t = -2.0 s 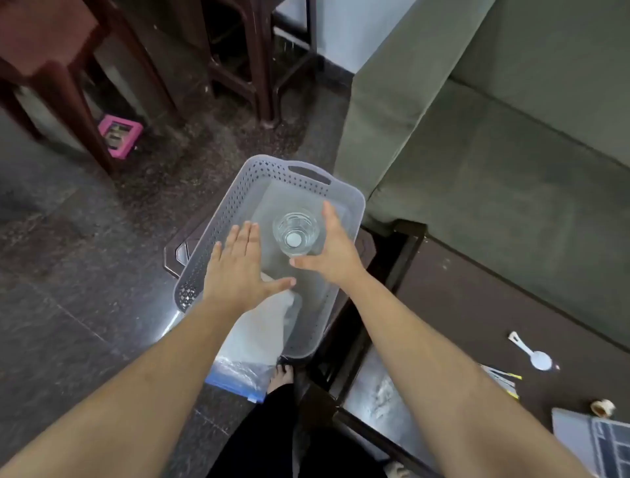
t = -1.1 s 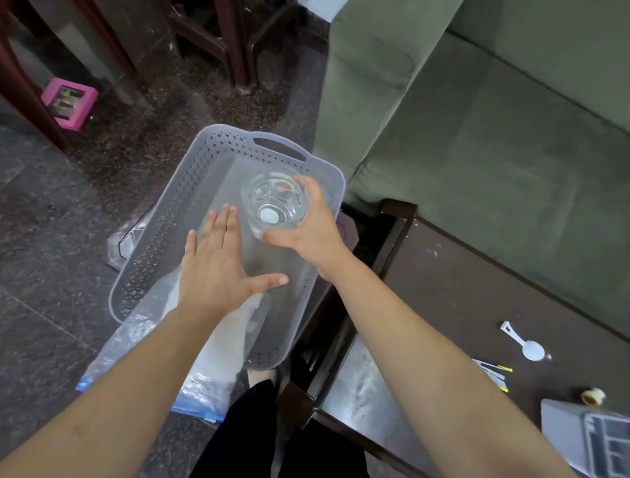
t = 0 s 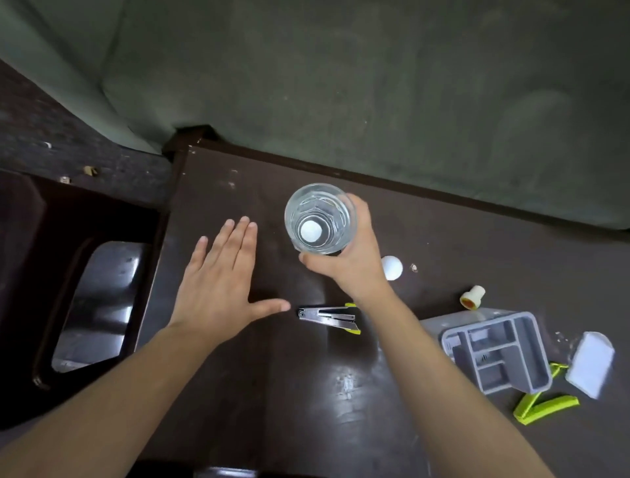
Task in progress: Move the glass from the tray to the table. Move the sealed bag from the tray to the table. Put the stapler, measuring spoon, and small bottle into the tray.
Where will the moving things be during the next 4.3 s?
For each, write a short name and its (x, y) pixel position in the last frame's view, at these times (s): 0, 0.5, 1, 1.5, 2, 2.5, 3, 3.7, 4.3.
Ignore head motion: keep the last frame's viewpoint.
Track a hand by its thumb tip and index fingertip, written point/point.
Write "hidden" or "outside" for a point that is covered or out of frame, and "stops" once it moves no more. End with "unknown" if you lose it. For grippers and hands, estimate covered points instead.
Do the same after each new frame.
clear zip bag with blue seal: outside outside outside outside outside outside (210, 381) (215, 385) (236, 384)
left hand: (290, 301)/(249, 224) (279, 299)/(239, 222) (165, 279)/(147, 201) outside outside outside (190, 323)/(176, 302) (218, 373)/(223, 320) (254, 366)/(259, 317)
right hand: (303, 259)/(331, 203) (301, 264)/(329, 211) (205, 241)/(257, 166) outside outside (85, 329)/(99, 275) (272, 352)/(280, 317) (234, 379)/(251, 328) (328, 341)/(324, 305)

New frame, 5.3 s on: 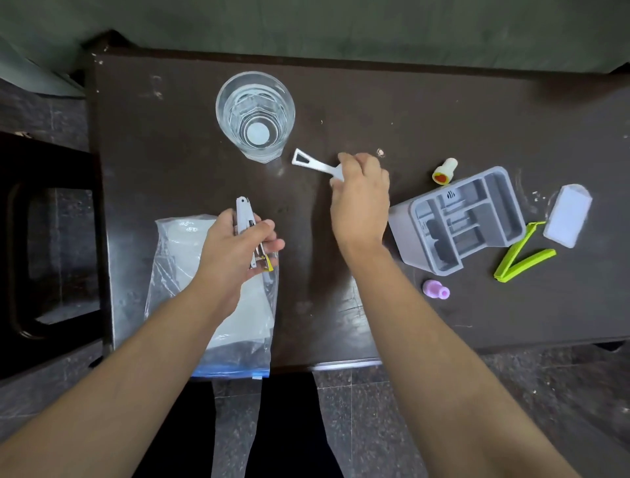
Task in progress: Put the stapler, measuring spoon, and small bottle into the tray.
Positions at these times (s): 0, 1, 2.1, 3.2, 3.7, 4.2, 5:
grey and yellow stapler: (250, 233) (257, 257) outside outside outside outside outside
white measuring spoon: (323, 167) (278, 265) outside outside outside outside outside
small purple bottle: (435, 290) (371, 285) outside outside outside outside outside
left hand: (273, 217)/(262, 218) (282, 255)/(266, 236) outside outside outside outside outside
right hand: (338, 185)/(343, 156) (360, 276)/(362, 276) outside outside outside outside outside

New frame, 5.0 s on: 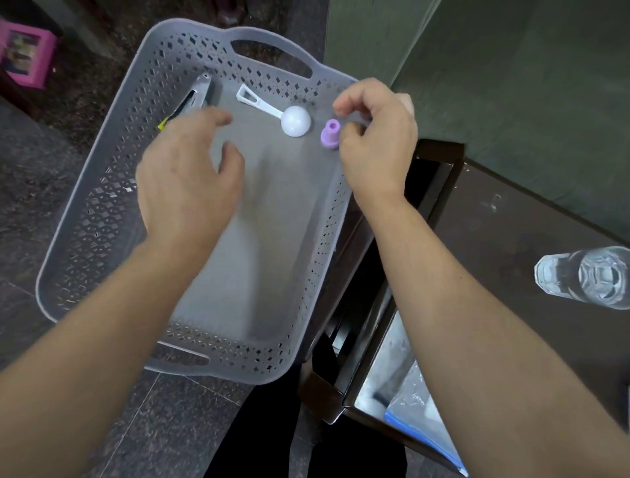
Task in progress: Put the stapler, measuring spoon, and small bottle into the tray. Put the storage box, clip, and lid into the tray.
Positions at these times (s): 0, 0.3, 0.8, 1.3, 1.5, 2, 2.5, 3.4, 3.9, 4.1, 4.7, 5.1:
small cream bottle: outside outside outside outside outside outside outside outside (456, 283) (312, 208) (323, 152) (322, 153)
lime green clip: outside outside outside outside outside outside outside outside (580, 327) (466, 273) (298, 267) (288, 259)
flat white rectangular lid: outside outside outside outside outside outside outside outside (550, 256) (435, 210) (279, 239) (278, 226)
grey compartment storage box: outside outside outside outside outside (603, 398) (625, 404) stops
left hand: (231, 144)/(228, 114) (377, 209)/(384, 177) (615, 402)/(627, 388) outside outside outside outside outside (467, 287)/(478, 269) (323, 210)/(311, 193) (320, 158)/(322, 141) (277, 148)/(279, 131)
right hand: (356, 132)/(338, 113) (453, 192)/(442, 173) outside outside outside outside outside outside (538, 323)/outside (421, 276)/(502, 218) (293, 294)/(298, 227) (292, 281)/(300, 226)

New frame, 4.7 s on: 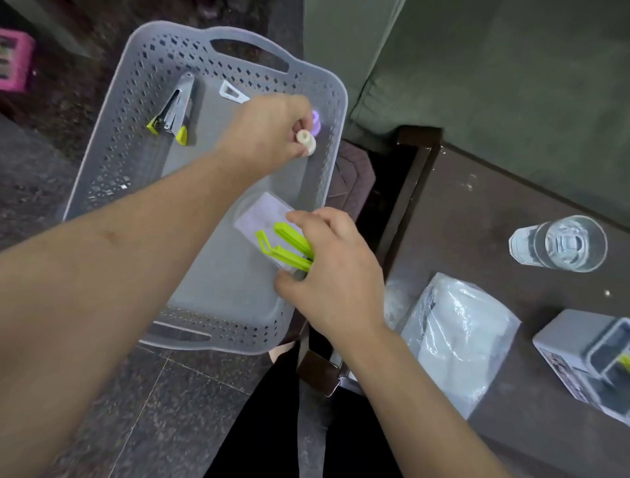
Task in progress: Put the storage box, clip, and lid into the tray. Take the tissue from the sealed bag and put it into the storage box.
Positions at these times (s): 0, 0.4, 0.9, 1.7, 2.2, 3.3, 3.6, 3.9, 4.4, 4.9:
clear zip bag with blue seal: (456, 343) (456, 343) (456, 343) (456, 343) (456, 343) (456, 343) (456, 343) (456, 343) (477, 360) (550, 369)
lime green clip: (286, 247) (277, 241) (216, 136) (224, 159) (205, 138) (312, 178) hidden hidden hidden hidden
flat white rectangular lid: (269, 225) (267, 213) (221, 153) (223, 124) (223, 124) (223, 124) hidden hidden hidden hidden
left hand: (302, 148)/(304, 131) (262, 140)/(263, 124) (193, 159)/(200, 146) (196, 168)/(204, 136) (175, 160)/(166, 119) (434, 324)/(443, 312) (443, 372)/(456, 361) (446, 387)/(463, 369) (429, 436)/(452, 388) (496, 396)/(485, 389)
right hand: (284, 272)/(285, 212) (282, 261)/(287, 211) (263, 152)/(243, 126) (266, 162)/(249, 144) (247, 130)/(234, 108) (493, 336)/(476, 310) (511, 400)/(493, 372) (504, 399)/(513, 371) (485, 388)/(491, 378) (537, 375)/(534, 387)

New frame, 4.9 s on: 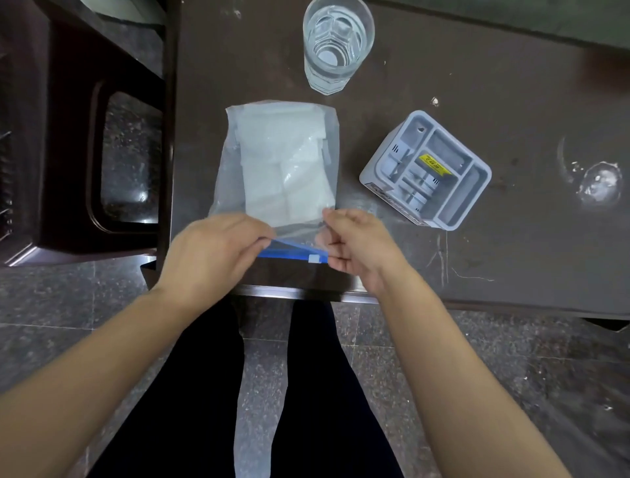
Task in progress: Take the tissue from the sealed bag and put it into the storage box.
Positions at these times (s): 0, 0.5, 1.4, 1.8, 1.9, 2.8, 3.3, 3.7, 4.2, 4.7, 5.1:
clear zip bag with blue seal: (279, 182) (291, 169) (261, 166) (273, 195) (274, 200) (252, 195) (231, 177) stops
white paper tissue: hidden hidden hidden (274, 212) (274, 213) (349, 274) (306, 171) (309, 181) (314, 169) (303, 182) (300, 175)
left hand: (264, 237)/(268, 236) (294, 227)/(302, 206) (292, 213)/(302, 202) (223, 187)/(191, 183) (215, 190)/(194, 193) (194, 192)/(157, 162) (293, 172)/(301, 159) (309, 184)/(298, 173) (302, 179)/(290, 180) (294, 169)/(289, 160) (282, 163)/(296, 156)
right hand: (322, 205)/(322, 219) (325, 218)/(330, 199) (302, 173)/(296, 156) (286, 205)/(288, 170) (279, 210)/(291, 173) (370, 264)/(362, 258) (321, 190)/(321, 179) (303, 182)/(317, 172) (310, 180)/(319, 165) (313, 179)/(339, 156) (341, 165)/(343, 169)

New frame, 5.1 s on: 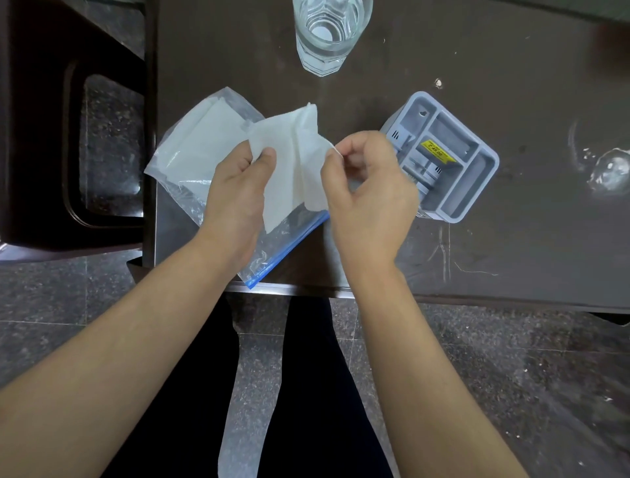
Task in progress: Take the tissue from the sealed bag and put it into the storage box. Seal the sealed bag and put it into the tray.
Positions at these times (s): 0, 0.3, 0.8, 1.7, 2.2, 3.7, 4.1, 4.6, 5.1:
grey compartment storage box: (436, 157) (436, 157) (436, 157) (436, 157) (436, 157) (436, 157) (448, 163) (444, 158) (434, 156)
white paper tissue: (290, 163) (292, 158) (280, 169) (300, 151) (412, 116) (456, 130) (452, 147) (446, 149) (446, 149)
left hand: (271, 150)/(286, 142) (273, 139)/(306, 151) (260, 161)/(273, 147) (273, 164)/(274, 169) (372, 157)/(383, 145) (420, 140)/(417, 130) (413, 150)/(414, 133) (393, 164)/(403, 112) (250, 215)/(234, 174)
right hand: (336, 151)/(337, 156) (294, 154)/(301, 147) (313, 153)/(344, 122) (312, 171)/(314, 153) (394, 166)/(381, 158) (448, 164)/(461, 151) (442, 164)/(454, 154) (453, 184)/(496, 155) (359, 207)/(351, 206)

